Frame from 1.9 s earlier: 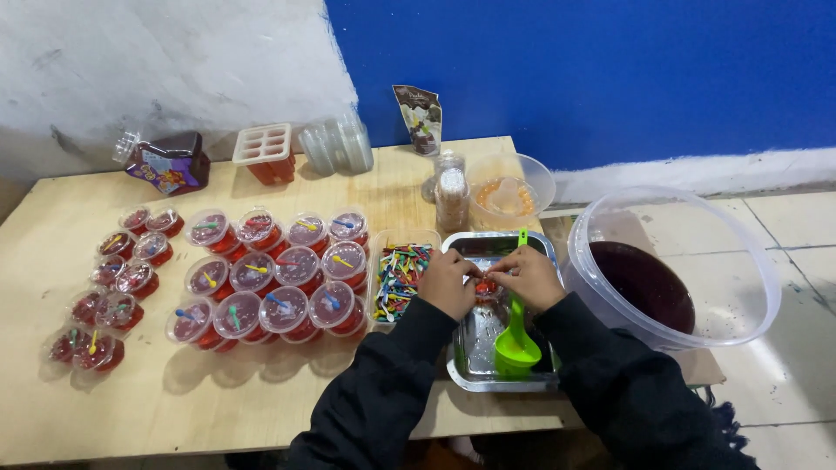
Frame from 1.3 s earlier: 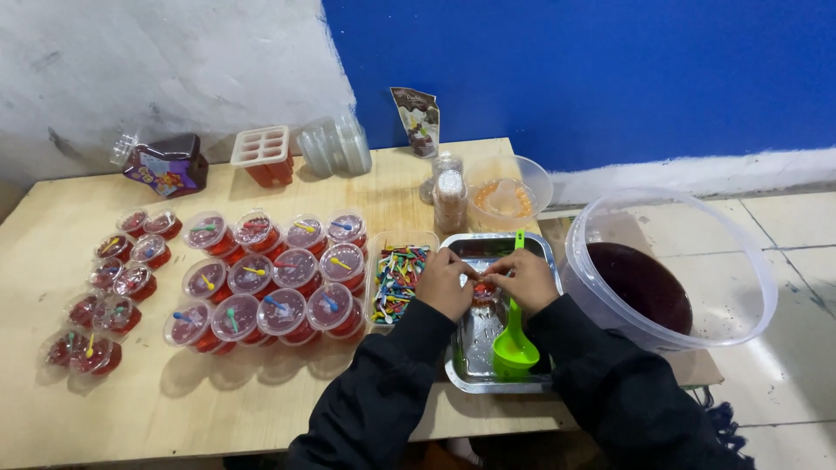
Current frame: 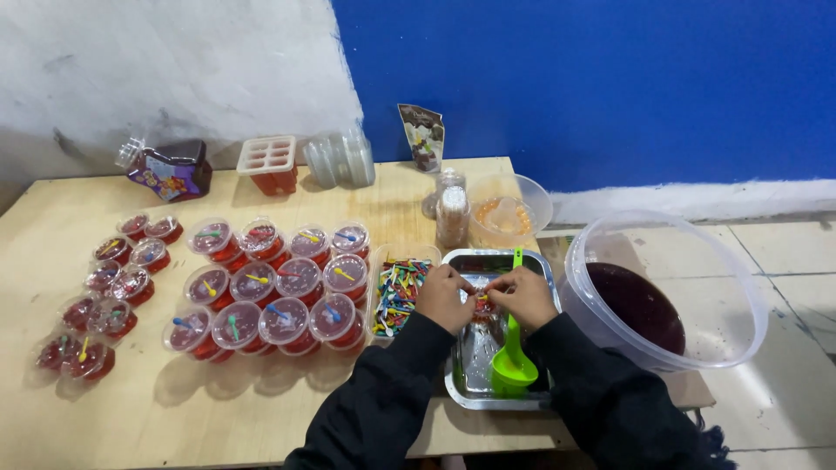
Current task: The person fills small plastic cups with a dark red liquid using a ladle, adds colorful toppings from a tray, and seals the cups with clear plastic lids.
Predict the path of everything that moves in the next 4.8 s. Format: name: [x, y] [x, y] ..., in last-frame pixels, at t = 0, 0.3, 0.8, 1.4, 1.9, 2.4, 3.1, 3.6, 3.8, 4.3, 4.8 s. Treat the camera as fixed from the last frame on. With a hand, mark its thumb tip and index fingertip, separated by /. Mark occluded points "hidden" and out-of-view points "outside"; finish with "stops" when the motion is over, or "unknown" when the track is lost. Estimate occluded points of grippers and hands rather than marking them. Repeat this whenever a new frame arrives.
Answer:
small lidded cup of red liquid with yellow spoon: [482, 305] [482, 304] [484, 300] [483, 305] [433, 269] [295, 268] [241, 279] [245, 275] stops
left hand: [472, 298]/[471, 294] [466, 292]/[466, 284] [474, 299]/[469, 288] [464, 293]/[466, 284] [415, 275]/[411, 253] [270, 271]/[258, 253] [223, 285]/[200, 267] [253, 244]/[232, 225] [374, 218]/[360, 188] [460, 231]/[426, 190] [459, 225]/[426, 187]
right hand: [488, 294]/[490, 287] [490, 290]/[489, 283] [489, 288]/[487, 278] [496, 288]/[497, 289] [448, 258]/[451, 257] [310, 257]/[320, 259] [257, 283]/[258, 274] [313, 260]/[310, 251] [388, 217]/[387, 208] [442, 208]/[458, 178] [441, 202]/[456, 178]

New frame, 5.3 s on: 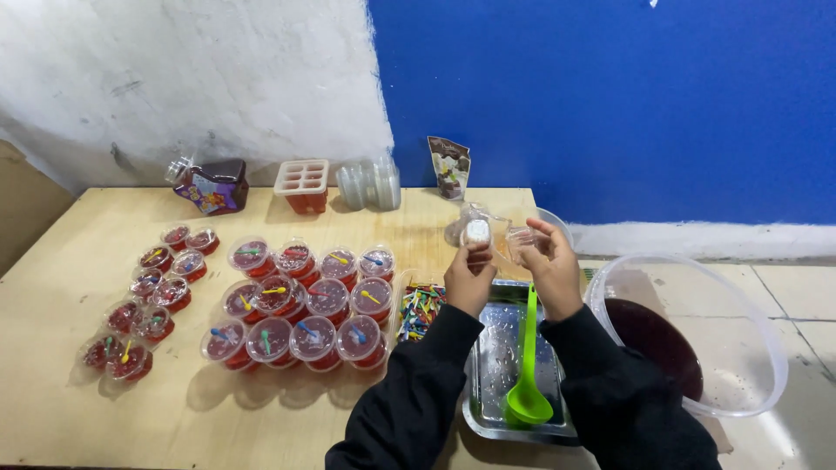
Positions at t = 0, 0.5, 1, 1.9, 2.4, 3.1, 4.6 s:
small clear plastic cup with hinged lid: [521, 243] [524, 304] [510, 317] [548, 294] [592, 308] [581, 303] [586, 304]
green plastic ladle: [528, 372] [528, 372] [530, 371] [718, 299] [659, 321] [641, 311] [650, 349]
left hand: [494, 269]/[487, 247] [519, 297]/[517, 284] [511, 304]/[518, 292] [546, 274]/[539, 261] [594, 296]/[581, 290] [587, 294]/[571, 282] [587, 295]/[574, 280]
right hand: [521, 251]/[527, 218] [542, 301]/[524, 283] [526, 333]/[539, 291] [765, 280]/outside [666, 287]/[672, 268] [638, 316]/[633, 312] [640, 324]/[641, 330]

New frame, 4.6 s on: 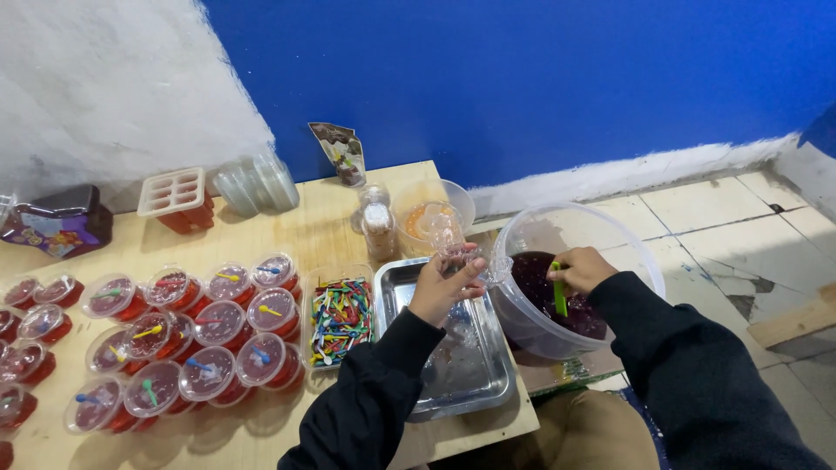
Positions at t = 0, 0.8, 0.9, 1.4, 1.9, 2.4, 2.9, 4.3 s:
green plastic ladle: [559, 294] [558, 268] [565, 276] [539, 275] [564, 270] [538, 285] [567, 265] [564, 298]
right hand: [548, 272]/[550, 277] [554, 260]/[551, 256] [554, 263]/[555, 261] [554, 250]/[549, 250] [561, 252]/[558, 255] [544, 270]/[537, 271] [563, 245]/[561, 247] [551, 272]/[554, 274]

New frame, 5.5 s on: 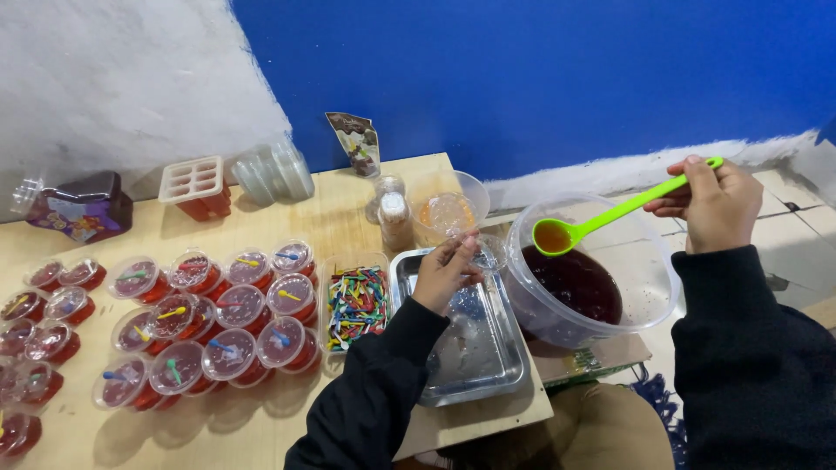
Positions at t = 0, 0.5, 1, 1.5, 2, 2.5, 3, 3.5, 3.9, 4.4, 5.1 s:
green plastic ladle: [611, 214] [562, 203] [538, 207] [533, 214] [607, 206] [575, 252] [597, 257] [618, 223] [574, 203] [545, 216] [561, 224]
left hand: [471, 240]/[477, 230] [464, 237]/[470, 227] [461, 237]/[460, 228] [461, 235]/[462, 226] [465, 237]/[468, 228] [472, 236]/[468, 239] [475, 242]/[479, 236] [472, 241]/[478, 235] [470, 238]/[477, 233] stops
right hand: [690, 157]/[671, 171] [647, 143]/[625, 161] [616, 160]/[596, 172] [612, 200]/[590, 200] [724, 182]/[690, 190] [597, 210]/[594, 217] [642, 204]/[633, 217] [706, 166]/[685, 181] [662, 143]/[639, 161] [633, 184]/[607, 193] [660, 206]/[632, 209]

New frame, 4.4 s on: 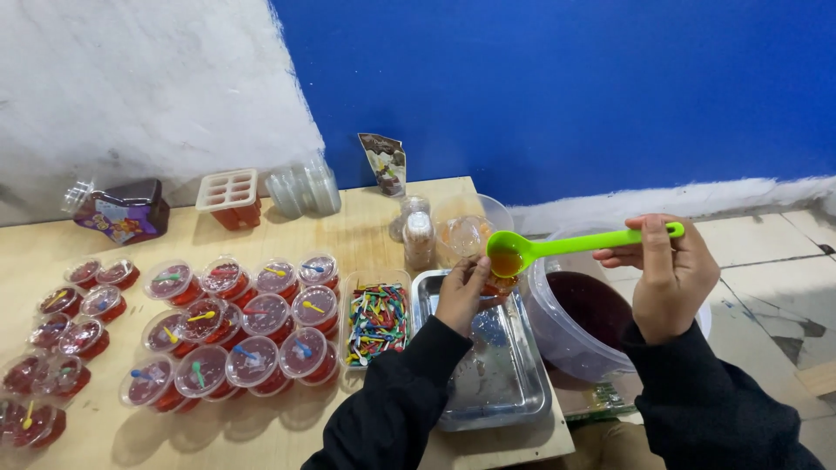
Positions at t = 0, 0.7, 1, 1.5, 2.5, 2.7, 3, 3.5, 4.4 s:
small clear plastic cup with hinged lid: [496, 281] [500, 281] [507, 284] [482, 295] [444, 306] [448, 313] [444, 310] [443, 302] [450, 294]
green plastic ladle: [568, 244] [584, 253] [641, 254] [627, 273] [487, 353] [482, 363] stops
left hand: [486, 259]/[490, 252] [488, 260]/[493, 254] [493, 265]/[502, 261] [466, 276]/[480, 276] [427, 278]/[446, 276] [433, 278]/[449, 282] [411, 267]/[451, 279] [434, 279]/[446, 279] [438, 276]/[443, 280]
right hand: [657, 217]/[631, 225] [684, 240]/[656, 242] [761, 245]/[725, 251] [693, 281]/[676, 278] [475, 260]/[480, 249] [470, 245]/[448, 247] [469, 256]/[453, 280] [447, 290]/[448, 285] [460, 275]/[457, 283]

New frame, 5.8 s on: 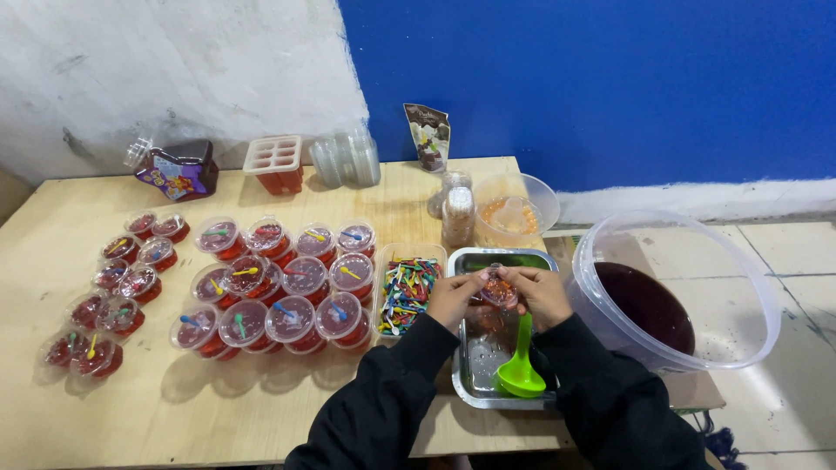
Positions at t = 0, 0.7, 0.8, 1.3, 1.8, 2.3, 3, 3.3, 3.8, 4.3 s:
right hand: [500, 269]/[501, 269] [498, 273]/[500, 268] [500, 270]/[500, 269] [500, 287]/[498, 267] [500, 289]/[499, 269] [502, 289]/[502, 268] [499, 289]/[501, 263] [499, 291]/[499, 269] [500, 278]/[499, 262] [499, 292]/[498, 262]

